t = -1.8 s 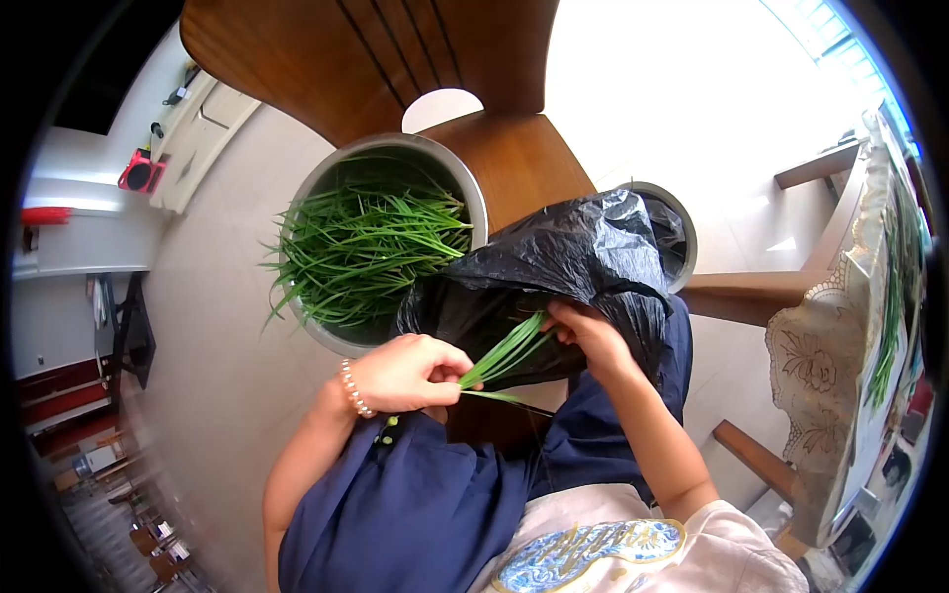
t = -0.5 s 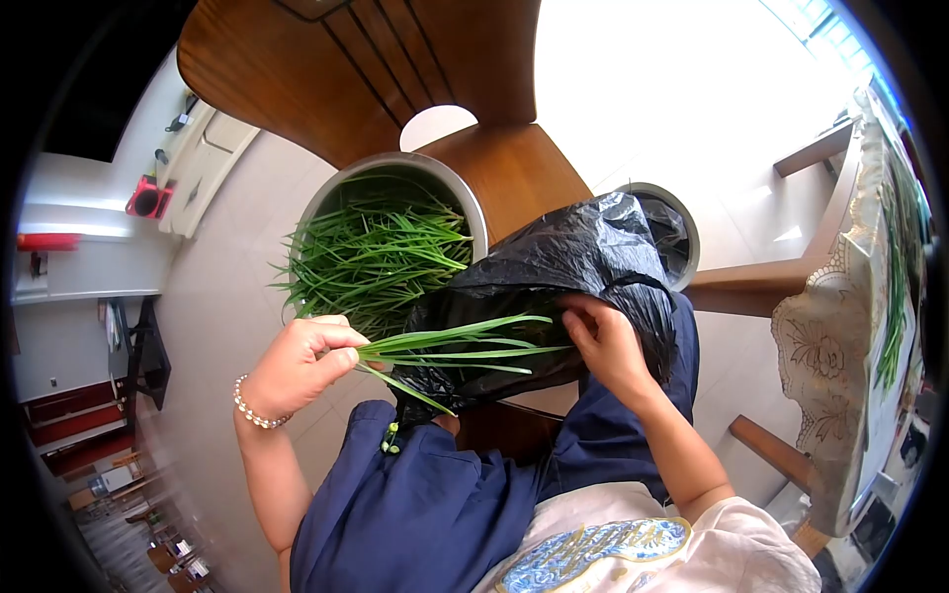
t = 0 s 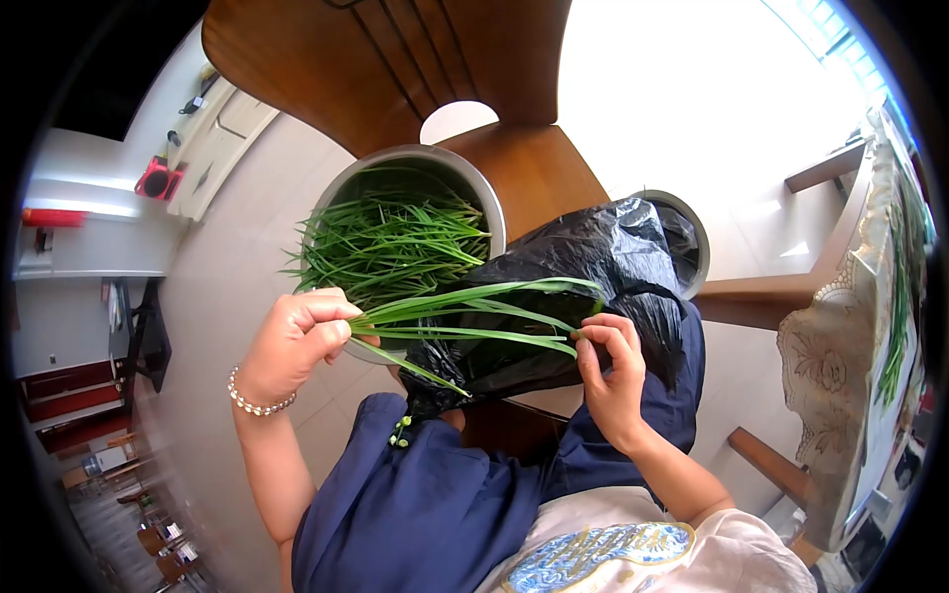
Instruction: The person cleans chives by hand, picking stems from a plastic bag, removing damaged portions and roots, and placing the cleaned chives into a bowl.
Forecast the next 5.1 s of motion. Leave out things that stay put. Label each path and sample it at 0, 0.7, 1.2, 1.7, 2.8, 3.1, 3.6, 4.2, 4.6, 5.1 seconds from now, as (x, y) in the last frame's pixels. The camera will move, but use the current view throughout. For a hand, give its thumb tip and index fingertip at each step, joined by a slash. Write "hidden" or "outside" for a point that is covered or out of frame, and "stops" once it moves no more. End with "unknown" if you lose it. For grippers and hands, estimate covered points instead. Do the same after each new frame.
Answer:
small bunch of green chives: (452, 314) (469, 281) (472, 268) (470, 272) hidden hidden hidden hidden hidden hidden
long-leaved green chive stalk: hidden hidden hidden hidden hidden hidden hidden (568, 310) (524, 329) (534, 349)
left hand: (345, 327)/(365, 328) (382, 311)/(404, 308) (386, 305)/(407, 301) (398, 312)/(413, 301) (425, 248)/(444, 253) (513, 344)/(520, 314) (492, 302)/(499, 256) (553, 357)/(549, 344) (538, 331)/(536, 355) (522, 332)/(525, 353)
right hand: (583, 344)/(584, 332) (512, 364)/(510, 351) (509, 362)/(512, 350) (515, 358)/(517, 352) (559, 344)/(570, 337) (556, 384)/(560, 369) (627, 302)/(626, 277) (599, 327)/(601, 315) (551, 360)/(553, 327) (568, 352)/(571, 324)

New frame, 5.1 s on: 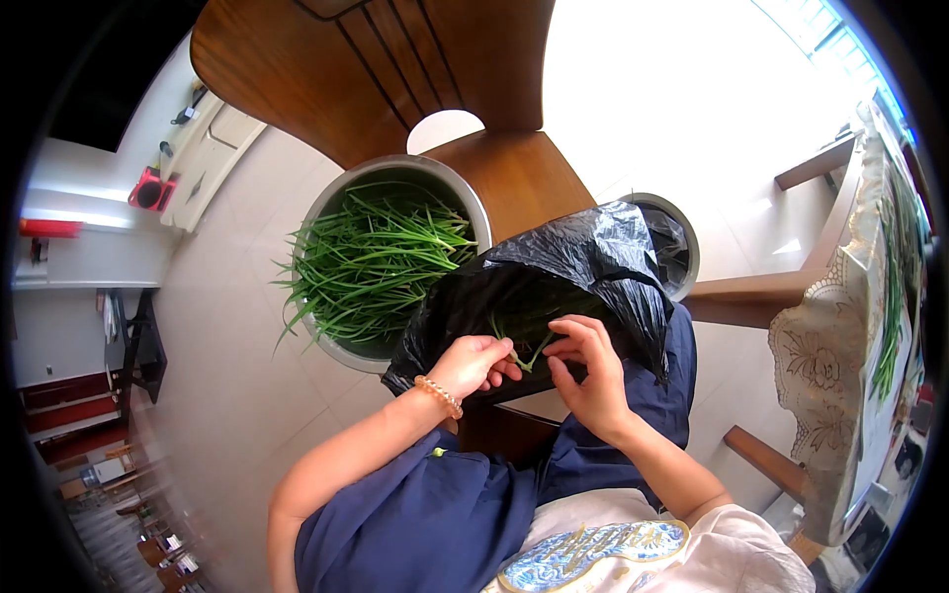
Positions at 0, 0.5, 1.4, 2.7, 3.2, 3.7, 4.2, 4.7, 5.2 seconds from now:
long-leaved green chive stalk: (520, 356) (520, 341) (525, 333) (516, 358) (453, 334) (305, 221) (435, 346) (423, 351) (256, 197)
left hand: (509, 339)/(513, 360) (523, 351)/(524, 375) (521, 349)/(526, 365) (484, 396)/(481, 397) (365, 353)/(379, 365) (240, 305)/(264, 320) (299, 367)/(313, 373) (307, 376)/(316, 377) (236, 290)/(255, 284)
right hand: (554, 358)/(556, 331) (533, 358)/(529, 369) (530, 367)/(526, 368) (566, 327)/(558, 315) (554, 323)/(544, 314) (551, 322)/(544, 318) (564, 298)/(551, 295) (586, 287)/(547, 283) (527, 415)/(497, 391)

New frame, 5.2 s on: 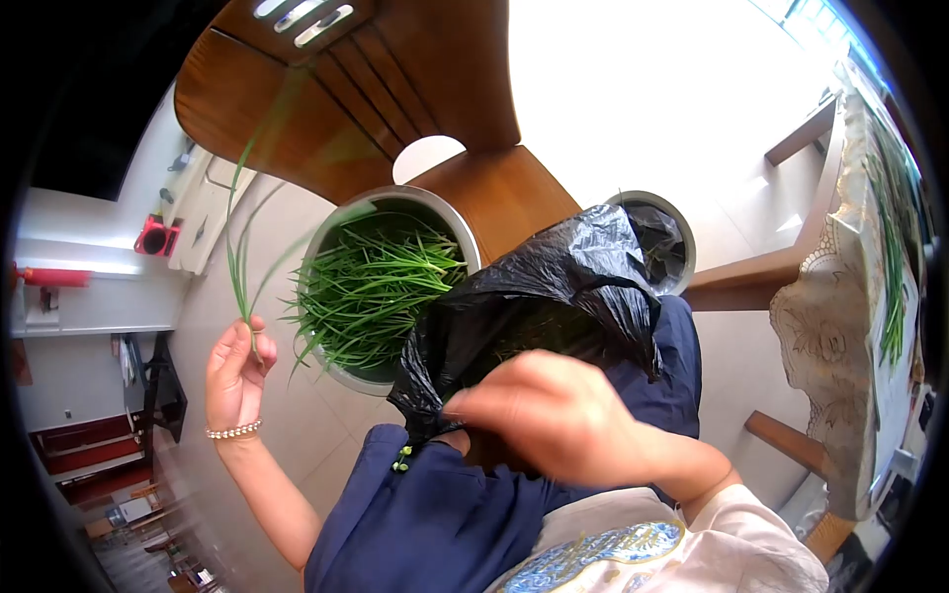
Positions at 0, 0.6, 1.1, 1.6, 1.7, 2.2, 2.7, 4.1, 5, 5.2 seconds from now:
small bunch of green chives: hidden hidden hidden hidden hidden (561, 322) (567, 318) (557, 342) (522, 363) (528, 363)
black plastic bag: (528, 307) (528, 307) (566, 303) (549, 305) (549, 304) (549, 306) (545, 308) (520, 321) stops
left hand: (243, 329)/(259, 322) (376, 283)/(396, 283) (452, 339)/(460, 312) (498, 354)/(497, 319) (509, 356)/(507, 325) (533, 357)/(529, 338) (525, 352)/(514, 342) (534, 352)/(530, 328) (529, 371)/(523, 394) (539, 378)/(529, 399)
right hand: (502, 420)/(470, 400) (537, 560)/(495, 550) (613, 258)/(607, 240) (593, 290)/(586, 261) (599, 288)/(588, 257) (596, 299)/(587, 276) (596, 301)/(591, 292) (541, 356)/(523, 316) (551, 384)/(540, 411) (537, 408)/(540, 423)

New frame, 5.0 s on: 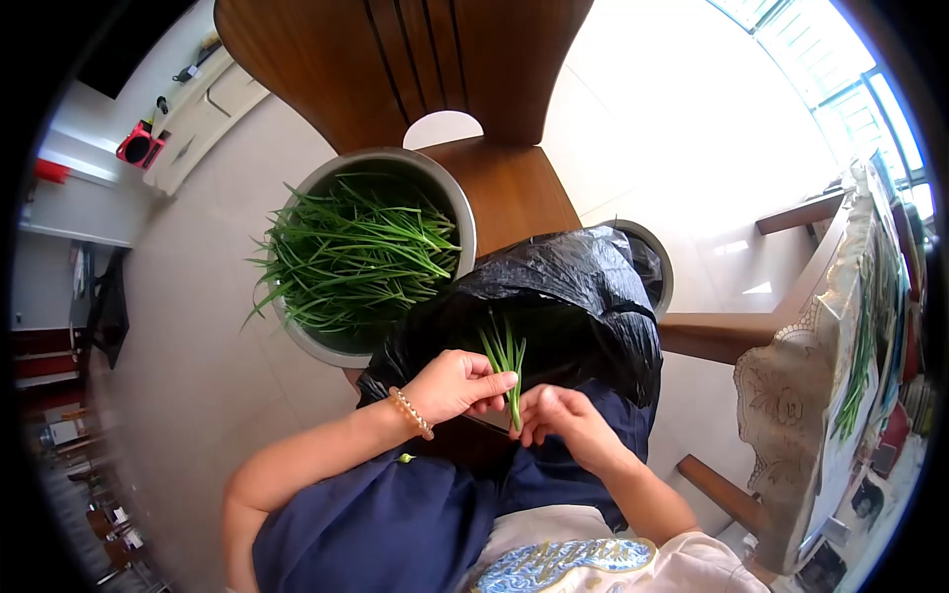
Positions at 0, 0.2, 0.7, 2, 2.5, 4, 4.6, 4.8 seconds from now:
small bunch of green chives: (509, 365) (516, 366) (554, 420) (554, 434) (335, 241) hidden hidden hidden
left hand: (515, 375)/(502, 396) (524, 383)/(507, 403) (501, 487)/(496, 475) (481, 487)/(464, 468) (368, 250)/(386, 248) (471, 353)/(471, 303) (498, 380)/(509, 351) (503, 403)/(515, 383)
right hand: (539, 392)/(519, 417) (519, 414)/(517, 429) (537, 470)/(512, 450) (603, 324)/(587, 294) (532, 380)/(526, 368) (586, 324)/(575, 297) (594, 318)/(586, 289) (591, 311)/(586, 283)

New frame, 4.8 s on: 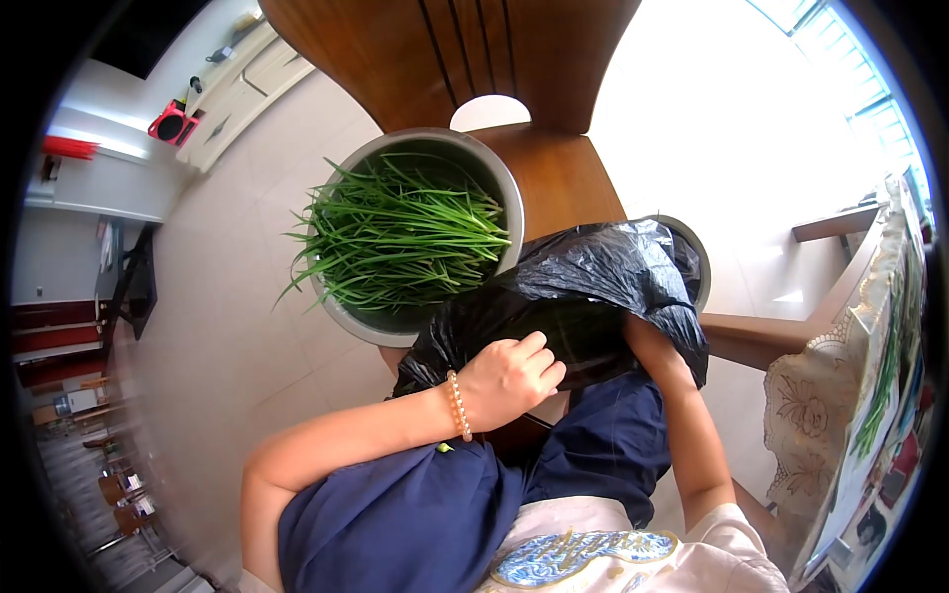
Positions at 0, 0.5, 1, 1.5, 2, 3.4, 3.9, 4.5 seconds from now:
bunch of long green chives: hidden (568, 321) (548, 351) (543, 345) (537, 341) (523, 339) (542, 361) (620, 300)
left hand: (544, 390)/(557, 371) (559, 353)/(553, 347) (544, 325)/(545, 355) (530, 324)/(543, 341) (521, 321)/(534, 332) (518, 325)/(532, 339) (533, 333)/(541, 353) (526, 322)/(531, 336)
right hand: (633, 304)/(630, 275) (581, 334)/(582, 313) (562, 365)/(552, 342) (554, 371)/(561, 343) (558, 357)/(565, 348) (569, 398)/(573, 392) (548, 381)/(544, 343) (707, 297)/(698, 289)

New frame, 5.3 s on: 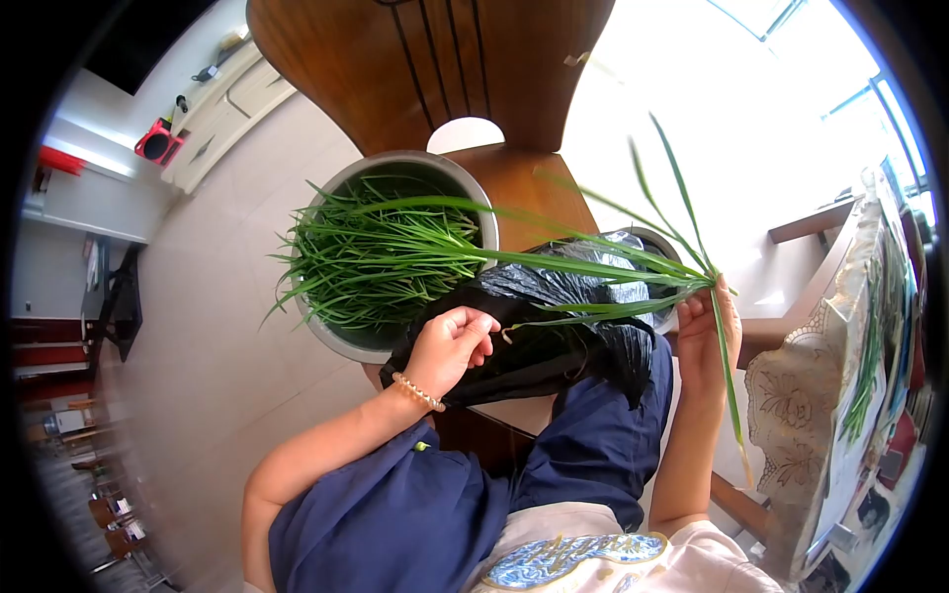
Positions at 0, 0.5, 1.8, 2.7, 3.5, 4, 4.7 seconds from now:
bunch of long green chives: (615, 264) (595, 260) (412, 260) (406, 255) (367, 244) (368, 244) (344, 275)
left hand: (488, 318)/(496, 331) (584, 345)/(555, 187) (349, 150)/(381, 165) (356, 185)/(394, 201) (252, 197)/(275, 197) (261, 195)/(283, 198) (246, 166)/(254, 186)
right hand: (726, 280)/(710, 276) (702, 243)/(681, 237) (545, 354)/(548, 342) (485, 336)/(495, 320) (535, 357)/(539, 344) (457, 359)/(454, 354) (538, 358)/(538, 337)

